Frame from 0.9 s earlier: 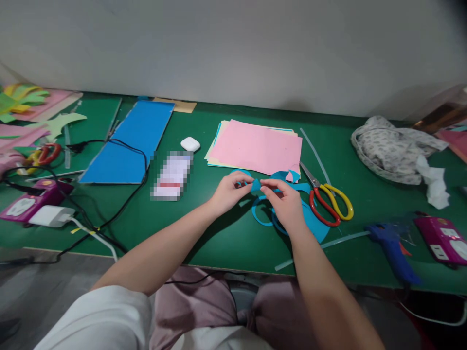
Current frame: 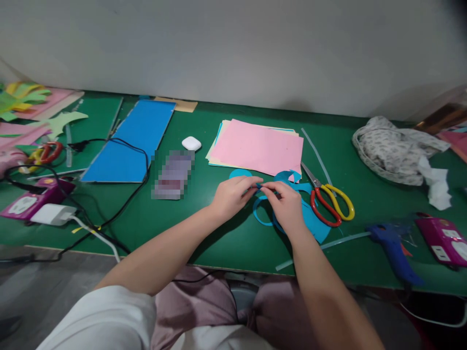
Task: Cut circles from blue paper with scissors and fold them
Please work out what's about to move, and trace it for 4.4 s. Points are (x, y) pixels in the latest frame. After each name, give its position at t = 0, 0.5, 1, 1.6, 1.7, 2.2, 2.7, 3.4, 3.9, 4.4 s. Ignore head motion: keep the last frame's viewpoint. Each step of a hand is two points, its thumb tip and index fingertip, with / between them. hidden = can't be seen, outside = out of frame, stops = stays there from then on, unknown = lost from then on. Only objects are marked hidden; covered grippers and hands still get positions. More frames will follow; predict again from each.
left hand: (256, 189)/(262, 183) (253, 180)/(252, 172) (257, 186)/(254, 176) (257, 187)/(256, 171) (258, 187)/(257, 172) (260, 188)/(257, 176) (261, 189)/(260, 178) (257, 189)/(259, 188) (257, 188)/(257, 189) (256, 182)/(254, 179)
right hand: (262, 188)/(258, 189) (268, 184)/(265, 184) (266, 185)/(264, 185) (268, 185)/(264, 185) (268, 185)/(265, 185) (268, 184)/(265, 184) (268, 183)/(266, 183) (264, 186)/(261, 186) (264, 186)/(261, 188) (268, 184)/(265, 186)

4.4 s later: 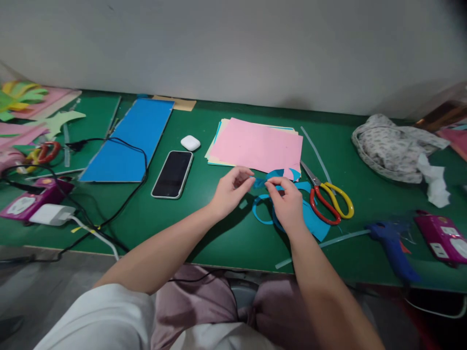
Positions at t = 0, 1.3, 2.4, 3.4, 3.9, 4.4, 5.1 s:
left hand: (256, 181)/(253, 178) (262, 192)/(257, 171) (256, 183)/(253, 162) (252, 179)/(257, 165) (255, 178)/(252, 173) (261, 185)/(252, 182) (262, 189)/(257, 181)

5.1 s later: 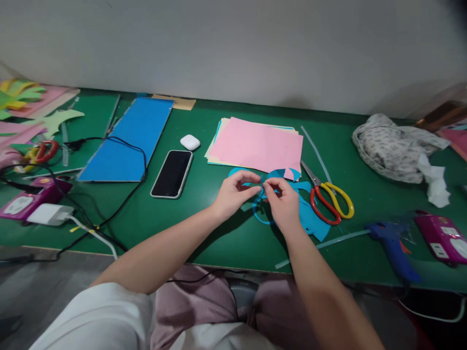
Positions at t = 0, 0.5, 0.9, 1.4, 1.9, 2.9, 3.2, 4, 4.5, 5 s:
blue paper circle: (262, 190) (265, 185) (263, 185) (264, 186) (261, 187) (262, 186) (262, 186) (268, 183) (267, 181) (261, 185)
left hand: (262, 189)/(257, 181) (262, 189)/(261, 179) (260, 187)/(262, 186) (263, 189)/(262, 183) (260, 185)/(262, 181) (262, 188)/(261, 185) (260, 187)/(262, 184) (260, 199)/(269, 172) (255, 187)/(263, 167) (256, 180)/(259, 175)
right hand: (264, 184)/(262, 185) (270, 180)/(269, 181) (266, 182)/(267, 183) (265, 183)/(265, 184) (264, 184)/(263, 185) (265, 184)/(263, 186) (265, 184)/(263, 187) (273, 181)/(271, 183) (273, 178)/(273, 180) (265, 181)/(265, 183)

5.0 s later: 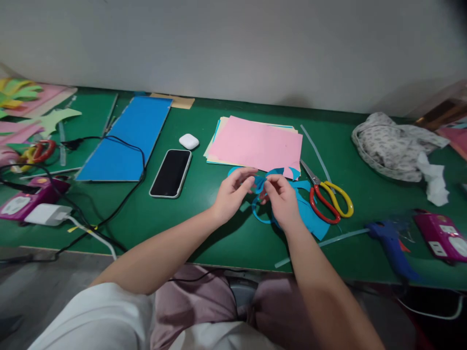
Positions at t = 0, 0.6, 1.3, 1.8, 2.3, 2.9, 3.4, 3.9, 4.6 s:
blue paper circle: (260, 184) (262, 186) (257, 183) (255, 185) (255, 185) (254, 185) (258, 190) (259, 185) (256, 192)
left hand: (255, 179)/(259, 174) (259, 186)/(260, 185) (258, 185)/(256, 184) (256, 184)/(254, 185) (256, 187)/(258, 187) (255, 189)/(253, 188) (257, 190)/(256, 187) (252, 189)/(261, 180) (247, 188)/(254, 191)
right hand: (264, 181)/(264, 182) (267, 183)/(263, 185) (263, 183)/(258, 182) (259, 186)/(253, 179) (259, 184)/(256, 183) (257, 184)/(255, 181) (262, 188)/(257, 180) stops

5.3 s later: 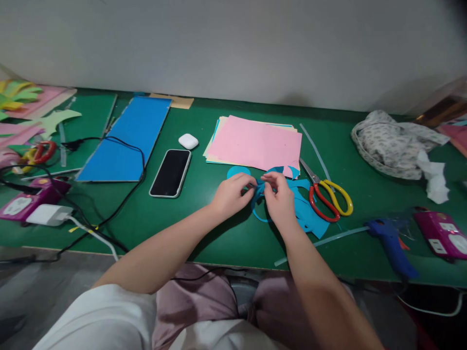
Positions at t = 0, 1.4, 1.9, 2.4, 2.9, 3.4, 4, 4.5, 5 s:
blue paper circle: (259, 189) (258, 182) (262, 185) (261, 180) (260, 180) (260, 180) (241, 174) (222, 169) (221, 169)
left hand: (252, 188)/(256, 187) (252, 183)/(254, 182) (259, 188)/(261, 186) (255, 184)/(259, 181) (258, 188)/(261, 177) (253, 184)/(260, 177) (235, 166)/(240, 160) (215, 165)/(223, 158) (232, 173)/(219, 151)
right hand: (266, 185)/(262, 177) (263, 183)/(263, 174) (266, 185)/(261, 174) (259, 184)/(263, 173) (261, 182)/(263, 174) (260, 182)/(262, 174) (264, 179)/(261, 174) (255, 186)/(251, 182) (252, 188)/(248, 186)

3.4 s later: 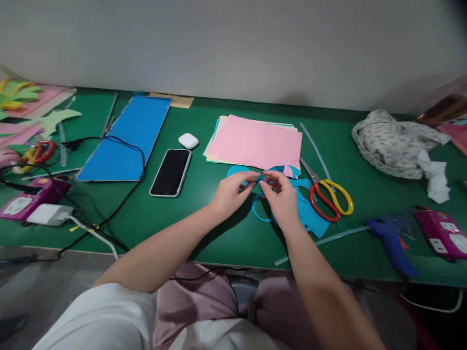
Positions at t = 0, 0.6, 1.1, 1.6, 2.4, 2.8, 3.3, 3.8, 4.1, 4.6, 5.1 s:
blue paper circle: (260, 179) (242, 174) (222, 169) (221, 168) (217, 165) (221, 166) (227, 168) stops
blue paper circle: (238, 169) (238, 169) (238, 169) (238, 169) (238, 169) (239, 174) (251, 181) (257, 178) (258, 179) (257, 180) (253, 181)
left hand: (253, 183)/(260, 176) (235, 165)/(240, 159) (215, 164)/(223, 157) (233, 172)/(219, 150) (220, 166)/(222, 162) (239, 173)/(243, 169) (254, 186)/(261, 172) (254, 181)/(254, 175) (255, 182)/(255, 178) (253, 183)/(254, 185) (254, 183)/(253, 184)
right hand: (260, 182)/(262, 174) (264, 178)/(262, 174) (255, 185)/(252, 181) (253, 187)/(249, 185) (252, 189)/(247, 189) (256, 184)/(253, 181) (258, 183)/(257, 182) (262, 179)/(258, 175) (260, 181)/(258, 178) (263, 179)/(262, 176) (258, 183)/(252, 178)

